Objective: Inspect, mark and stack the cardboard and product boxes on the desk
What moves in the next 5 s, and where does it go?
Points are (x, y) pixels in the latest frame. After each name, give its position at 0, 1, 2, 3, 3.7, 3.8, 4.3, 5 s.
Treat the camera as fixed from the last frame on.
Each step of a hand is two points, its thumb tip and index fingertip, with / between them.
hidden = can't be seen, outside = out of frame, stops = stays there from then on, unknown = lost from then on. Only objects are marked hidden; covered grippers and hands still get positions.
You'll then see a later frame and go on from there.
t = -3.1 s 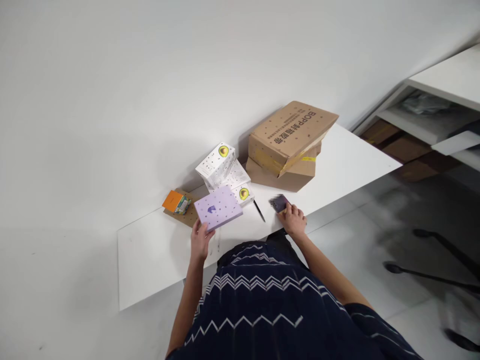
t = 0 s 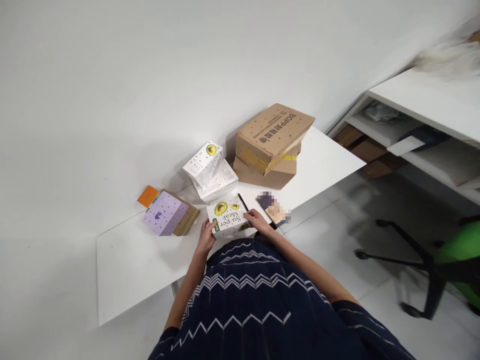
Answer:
white dotted avocado box: (229, 216) (223, 205) (229, 214) (236, 209) (228, 195) (229, 197) (213, 177) (213, 170)
black pen: (243, 203) (248, 203) (252, 201) (261, 209) (253, 196) (253, 195) (236, 171) (269, 151)
right hand: (243, 213)/(246, 216) (248, 210)/(248, 210) (245, 199)/(247, 207) (254, 212)/(254, 209) (244, 202)/(245, 201) (246, 202)/(245, 200) (227, 178)/(226, 172) (262, 144)/(246, 155)

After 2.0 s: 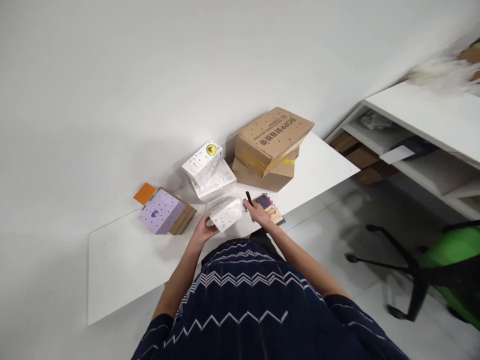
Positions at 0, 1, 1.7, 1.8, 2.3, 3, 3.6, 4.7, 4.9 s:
white dotted avocado box: (226, 214) (233, 209) (226, 195) (227, 197) (211, 176) (212, 168) (207, 170) stops
black pen: (250, 202) (258, 210) (251, 197) (252, 196) (236, 172) (271, 152) (228, 146) (225, 148) (235, 145)
left hand: (211, 212)/(211, 212) (221, 220)/(211, 202) (214, 203)/(212, 194) (213, 203)/(206, 191) (207, 192)/(192, 179) (212, 179)/(216, 173) (217, 176)/(218, 169) stops
right hand: (242, 200)/(244, 208) (251, 213)/(250, 210) (241, 203)/(242, 202) (243, 202)/(242, 200) (226, 178)/(224, 172) (262, 146)/(246, 156) (217, 156)/(217, 158) (217, 158)/(219, 162) (223, 153)/(224, 157)

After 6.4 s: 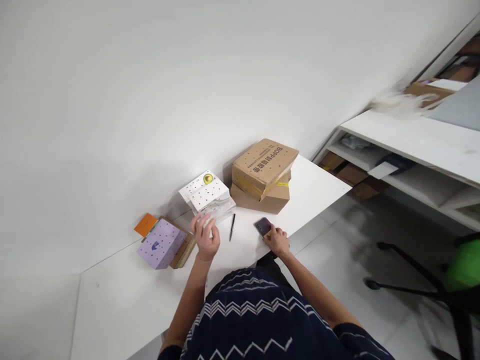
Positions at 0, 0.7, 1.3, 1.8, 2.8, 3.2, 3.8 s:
smartphone: (269, 232) (227, 237) (209, 224) (211, 214) (259, 226) stops
white dotted avocado box: (210, 198) (210, 198) (210, 198) (210, 198) (212, 199) (213, 211) (146, 237)
left hand: (212, 225)/(216, 220) (230, 254)/(238, 255) (229, 259)/(229, 253) (230, 268)/(228, 258) (210, 212)/(199, 192) (210, 226)/(198, 212) (123, 235)/(124, 238)
right hand: (266, 238)/(271, 226) (245, 206)/(223, 211) (229, 205)/(207, 212) (230, 207)/(206, 216) (256, 231)/(258, 220) (260, 236)/(262, 225) (261, 236)/(263, 225)

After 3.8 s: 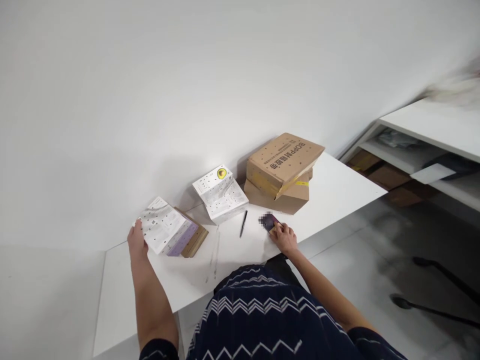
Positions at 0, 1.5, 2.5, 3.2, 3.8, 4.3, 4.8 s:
white dotted avocado box: (212, 182) (220, 207) (234, 226) (233, 226) (234, 227) (243, 240) (252, 237)
black pen: (243, 223) (245, 222) hidden (249, 213) (256, 217) (261, 229) hidden
left hand: (141, 220)/(142, 222) (224, 219)/(213, 202) (229, 227)/(221, 216) (223, 227)/(221, 224) (213, 230)/(219, 234) (226, 234)/(228, 237) (235, 246)/(227, 224)
right hand: (273, 233)/(276, 223) (245, 229)/(243, 224) unknown

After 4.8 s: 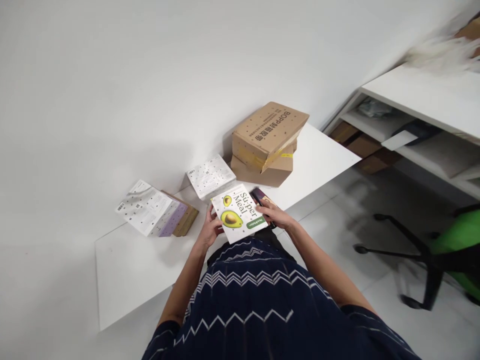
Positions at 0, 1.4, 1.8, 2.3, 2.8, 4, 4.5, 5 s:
white dotted avocado box: (239, 212) (216, 184) (214, 182) (210, 176) (209, 175) (203, 170) stops
black pen: hidden (242, 186) (239, 185) (235, 175) (243, 175) (216, 149) (214, 148) (237, 161)
left hand: (223, 222)/(214, 203) (213, 204)/(207, 196) (201, 197)/(203, 196) (214, 202)/(200, 183) (205, 192)/(192, 182) (214, 178)/(214, 173) stops

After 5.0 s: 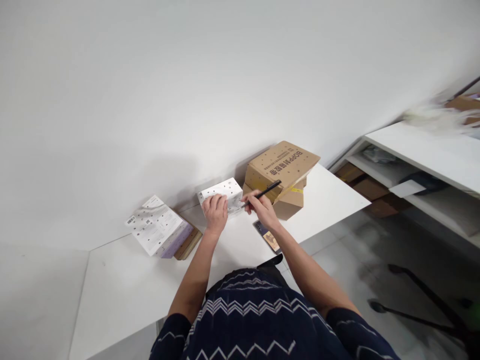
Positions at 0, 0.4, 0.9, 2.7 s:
smartphone: (269, 236) (269, 236) (274, 230) (248, 238)
black pen: (262, 194) (246, 229) (243, 228) hidden
right hand: (248, 196)/(246, 202) (238, 238)/(244, 240) (266, 242)/(276, 230) (251, 217)/(229, 221)

